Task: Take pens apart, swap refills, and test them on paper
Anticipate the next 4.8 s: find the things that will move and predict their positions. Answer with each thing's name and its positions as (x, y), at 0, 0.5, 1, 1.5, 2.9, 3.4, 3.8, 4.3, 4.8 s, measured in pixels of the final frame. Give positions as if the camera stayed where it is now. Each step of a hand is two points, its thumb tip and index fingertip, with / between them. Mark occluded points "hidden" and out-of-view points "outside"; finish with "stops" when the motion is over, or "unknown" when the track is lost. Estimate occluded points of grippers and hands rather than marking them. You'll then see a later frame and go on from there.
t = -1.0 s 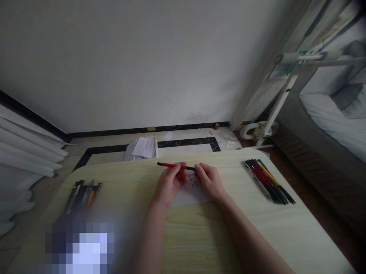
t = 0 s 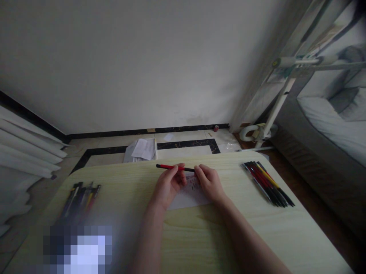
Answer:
left hand: (178, 168)/(184, 165) (178, 167)/(184, 166) (178, 167)/(183, 166) (178, 167)/(182, 166) (178, 166)/(182, 165) (178, 167)/(181, 166) (175, 166)/(178, 159) (176, 166)/(181, 165) (177, 167)/(180, 165)
right hand: (197, 168)/(198, 179) (196, 168)/(197, 179) (195, 169)/(195, 178) (195, 169)/(195, 178) (193, 171)/(192, 176) (193, 171)/(191, 174) (194, 169)/(194, 180) (194, 169)/(195, 180) (194, 170)/(193, 177)

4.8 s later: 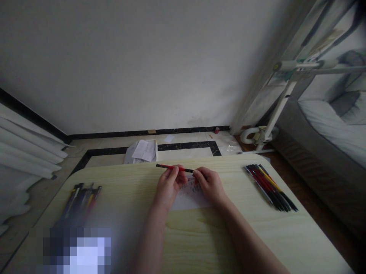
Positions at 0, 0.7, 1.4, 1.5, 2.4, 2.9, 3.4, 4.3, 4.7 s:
right hand: (196, 172)/(195, 179) (198, 169)/(195, 176) (197, 170)/(196, 179) (197, 170)/(196, 179) (196, 171)/(195, 178) (197, 171)/(195, 179) (196, 172)/(194, 179) (196, 173)/(193, 173) (194, 173)/(193, 171)

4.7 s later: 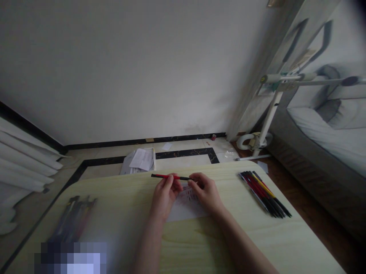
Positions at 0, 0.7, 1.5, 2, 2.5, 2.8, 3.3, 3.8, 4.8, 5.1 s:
left hand: (174, 177)/(177, 175) (174, 177)/(180, 178) (175, 177)/(176, 195) (176, 177)/(176, 197) (176, 177)/(177, 197) stops
right hand: (191, 182)/(190, 179) (195, 178)/(197, 190) (195, 179)/(197, 192) (195, 178)/(198, 191) (195, 179)/(198, 192) (195, 179)/(197, 191) (194, 179)/(195, 190) (194, 180)/(193, 188) (195, 179)/(195, 190) (195, 179)/(196, 192)

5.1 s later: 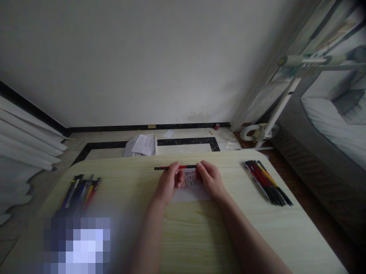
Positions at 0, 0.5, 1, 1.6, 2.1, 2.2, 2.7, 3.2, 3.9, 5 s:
right hand: (198, 164)/(198, 177) (198, 164)/(199, 177) (197, 165)/(198, 177) (196, 166)/(196, 175) (195, 167)/(194, 168) (195, 167)/(194, 169) (195, 166)/(196, 174) (195, 167)/(195, 173) (194, 168)/(194, 168) (195, 167)/(195, 172)

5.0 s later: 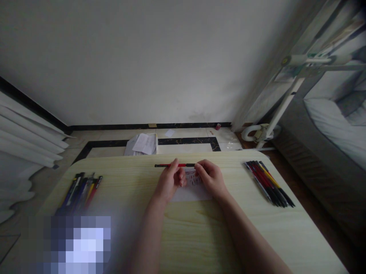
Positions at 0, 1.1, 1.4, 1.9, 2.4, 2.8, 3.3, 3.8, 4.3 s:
left hand: (178, 161)/(180, 176) (176, 160)/(176, 173) (176, 160)/(175, 172) (173, 160)/(173, 172) (173, 161)/(172, 174) (177, 159)/(176, 171) stops
right hand: (197, 166)/(196, 172) (196, 165)/(195, 168) (198, 164)/(195, 169) (198, 164)/(195, 169) (198, 164)/(195, 171) (197, 159)/(197, 170) stops

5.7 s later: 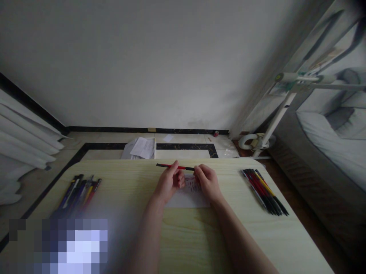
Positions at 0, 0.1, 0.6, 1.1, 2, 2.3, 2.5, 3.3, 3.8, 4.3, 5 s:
left hand: (178, 162)/(177, 175) (178, 162)/(177, 176) (178, 162)/(179, 177) (178, 162)/(180, 178) (177, 162)/(178, 174) (178, 162)/(179, 175) (178, 161)/(178, 175) (181, 164)/(187, 172) (182, 165)/(187, 161) (182, 165)/(189, 164) (181, 165)/(187, 164)
right hand: (196, 168)/(196, 178) (196, 168)/(196, 177) (197, 168)/(195, 176) (197, 167)/(195, 175) (196, 168)/(194, 168) (197, 168)/(193, 165) (197, 167)/(194, 164) (197, 167)/(194, 168) (197, 166)/(195, 171) (198, 166)/(195, 168) (196, 169)/(194, 164)

